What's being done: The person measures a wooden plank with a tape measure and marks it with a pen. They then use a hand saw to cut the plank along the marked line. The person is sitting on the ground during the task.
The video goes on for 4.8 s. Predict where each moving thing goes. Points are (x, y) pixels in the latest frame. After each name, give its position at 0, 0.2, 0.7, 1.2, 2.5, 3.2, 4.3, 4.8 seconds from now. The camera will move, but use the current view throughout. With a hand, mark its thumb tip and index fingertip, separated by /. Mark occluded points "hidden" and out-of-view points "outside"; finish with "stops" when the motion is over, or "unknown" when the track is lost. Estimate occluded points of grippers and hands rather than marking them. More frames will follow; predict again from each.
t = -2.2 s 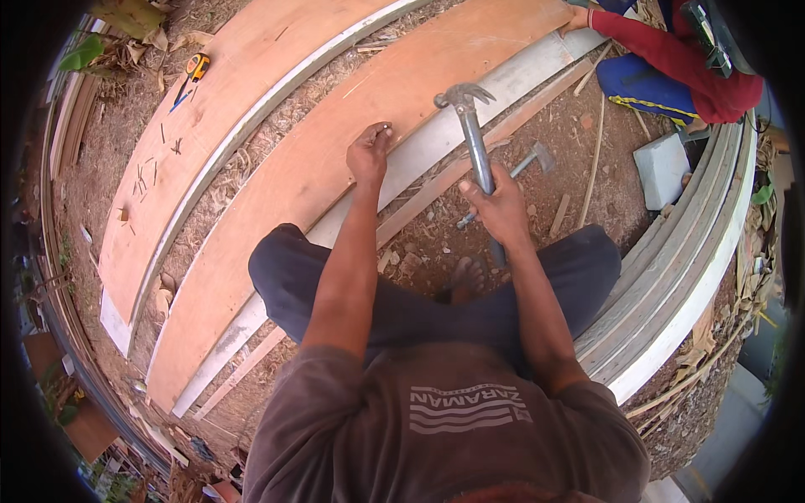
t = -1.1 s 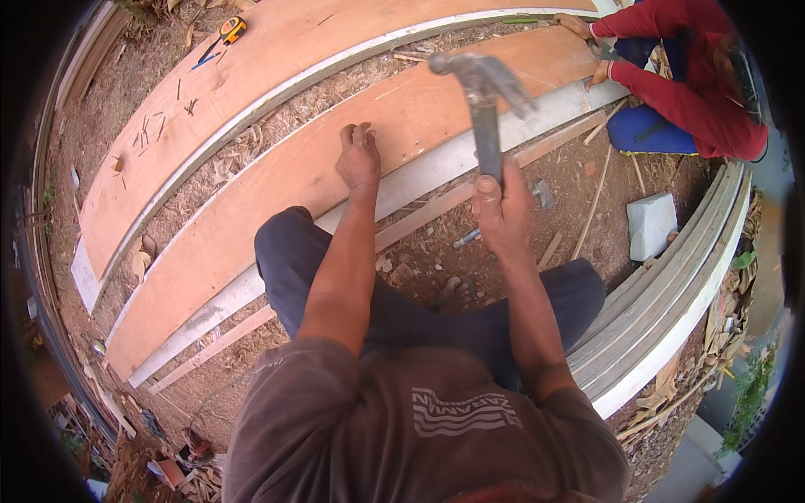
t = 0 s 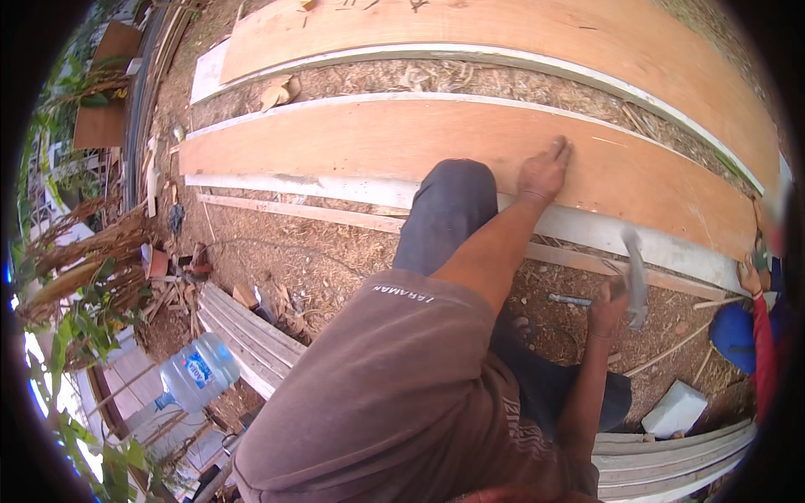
claw hammer: (628, 283) (641, 243) (683, 318) (629, 334) (598, 299) (638, 360) (600, 368) hidden
narrow plywood plank: (484, 138) (484, 138) (484, 138) (484, 138) (607, 180) (657, 439) stops
left hand: (555, 163)/(565, 145) (553, 162)/(563, 143) (556, 158)/(562, 142) (558, 156)/(563, 141) (565, 179)/(575, 168) (555, 197)/(571, 173) (572, 272)/(585, 247) (603, 334)/(620, 305)
right hand: (617, 286)/(624, 277) (614, 275)/(618, 268) (627, 301)/(627, 288) (602, 282)/(610, 271) (611, 282)/(603, 284) (657, 360)/(652, 349) (599, 366)/(608, 369) (589, 344)/(599, 336)

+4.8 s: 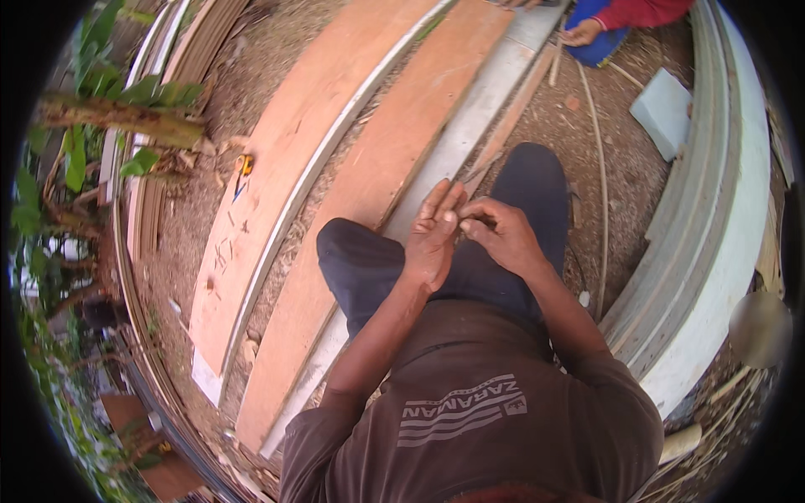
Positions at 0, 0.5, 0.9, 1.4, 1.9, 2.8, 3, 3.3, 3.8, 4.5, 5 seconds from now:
yellow and black tape measure: (245, 163) (245, 163) (245, 163) (245, 163) (245, 163) (287, 148) (346, 159) (405, 192) (336, 280) (359, 292) (420, 248)
blue pencil: (239, 191) (239, 191) (239, 191) (239, 191) (242, 194) (268, 140) (325, 150) (339, 171) (378, 228) hidden hidden
narrow plywood plank: (361, 195) (361, 195) (325, 263) (323, 261) (325, 264) (300, 313) stops
left hand: (450, 211)/(447, 186) (324, 240)/(328, 234) (297, 243)/(293, 242) (297, 242)/(285, 248) (332, 267)/(315, 270) (327, 258)/(312, 264) (322, 257)/(305, 263) (318, 235)/(298, 235) (339, 280)/(333, 265) (344, 301)/(353, 285) (282, 342)/(287, 337)
right hand: (464, 225)/(464, 214) (440, 235)/(439, 221) (443, 246)/(442, 232) (396, 226)/(396, 215) (254, 189)/(253, 185) (271, 147)/(276, 142) (328, 140)/(331, 158) (377, 169)/(389, 191) (376, 218)/(379, 219) (369, 316)/(351, 278) (431, 256)/(411, 246)

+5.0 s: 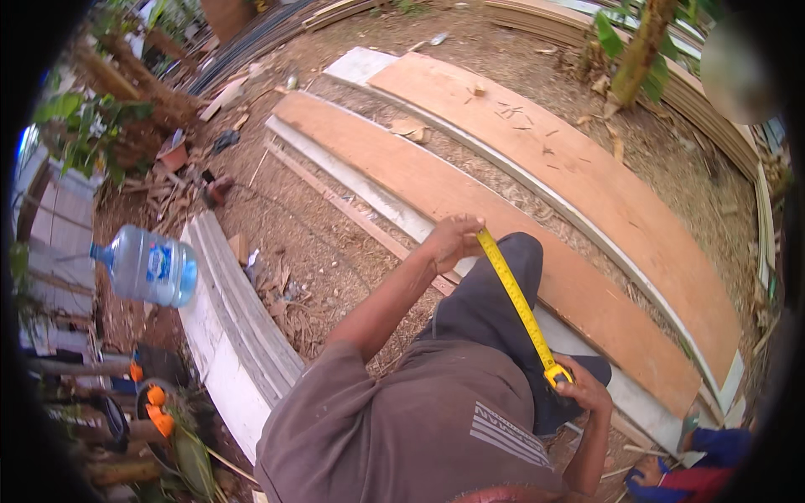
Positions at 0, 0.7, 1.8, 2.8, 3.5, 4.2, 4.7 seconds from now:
yellow and black tape measure: (558, 376) (534, 322) (533, 300) (531, 295) (655, 305) (648, 357) (648, 384)
left hand: (474, 218)/(476, 222) (463, 244)/(474, 246) (368, 166)/(366, 165) (368, 175)/(379, 175) (499, 245)/(497, 224) (483, 249)/(489, 229) (615, 332)/(620, 325)
right hand: (557, 391)/(552, 359) (526, 311)/(520, 306) (521, 294)/(523, 287) (514, 291)/(522, 279) (640, 314)/(650, 292) (640, 364)/(646, 346) (642, 391)/(648, 377)

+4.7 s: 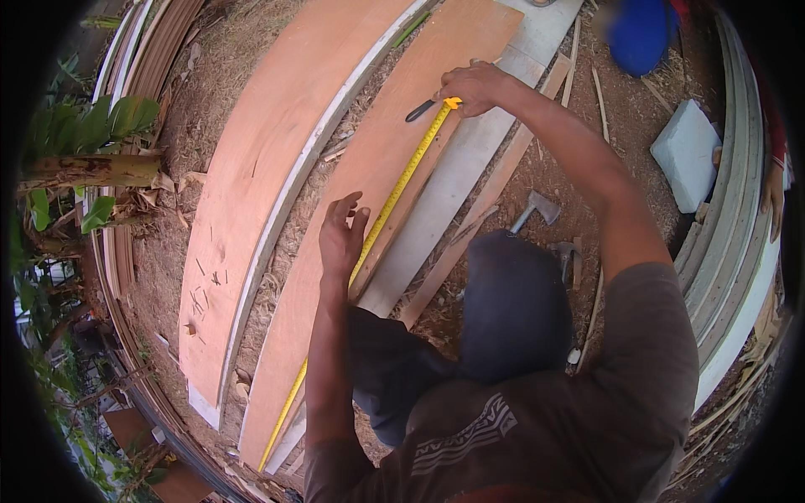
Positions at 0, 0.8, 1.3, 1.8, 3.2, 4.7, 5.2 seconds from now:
yellow and black tape measure: (454, 101) (500, 75) (489, 101) hidden hidden (394, 246) (311, 278)
blue pencil: hidden hidden (488, 120) (479, 114) (476, 120) (380, 221) (293, 240)
left hand: (364, 213)/(357, 199) (434, 137)/(421, 143) (438, 129)/(419, 139) (437, 131)/(421, 139) (438, 132)/(420, 140) (341, 300)/(341, 298) (279, 383)/(282, 382)
right hand: (465, 110)/(444, 99) (505, 82)/(490, 62) (492, 98)/(485, 113) (463, 126)/(463, 118) (462, 132)/(462, 125) (377, 243)/(388, 226) (280, 278)/(307, 272)

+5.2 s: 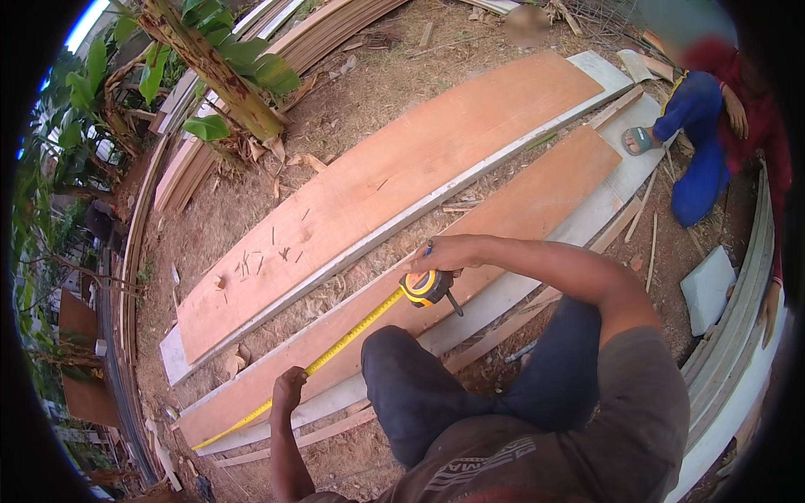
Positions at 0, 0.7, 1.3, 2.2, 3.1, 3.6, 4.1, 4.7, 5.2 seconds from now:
yellow and black tape measure: (425, 285) (409, 319) (431, 319) (630, 334) hidden hidden hidden hidden (620, 334)
blue pencil: (426, 249) (409, 284) (435, 282) (608, 347) hidden hidden (531, 188) (446, 304) (449, 323)
left hand: (305, 372)/(306, 374) (330, 399)/(331, 402) (351, 353)/(343, 323) (457, 308)/(456, 293) (495, 306)/(484, 281) (380, 377)/(367, 362) (378, 385)/(367, 372) (406, 328)/(386, 310) (407, 328)/(385, 310)
right hand: (404, 272)/(418, 281) (393, 307)/(411, 315) (413, 298)/(421, 305) (609, 337)/(610, 341) (584, 304)/(590, 304) (565, 270)/(571, 268) (524, 192)/(517, 186) (440, 308)/(426, 291) (448, 326)/(435, 312)

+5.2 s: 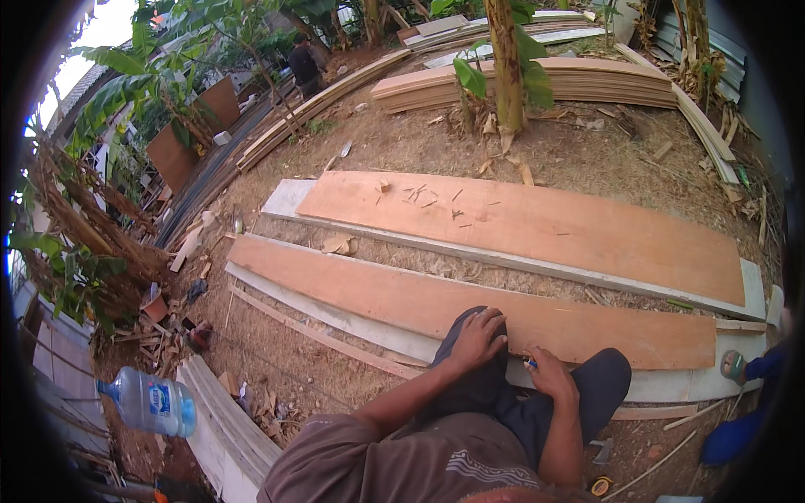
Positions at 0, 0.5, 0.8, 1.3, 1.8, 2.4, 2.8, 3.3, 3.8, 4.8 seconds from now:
blue pencil: (530, 363) (528, 367) (527, 367) (529, 375) (533, 380) stops
right hand: (528, 365)/(529, 348) (526, 368)/(528, 354) (526, 369)/(527, 355) (530, 376)/(528, 359) stops

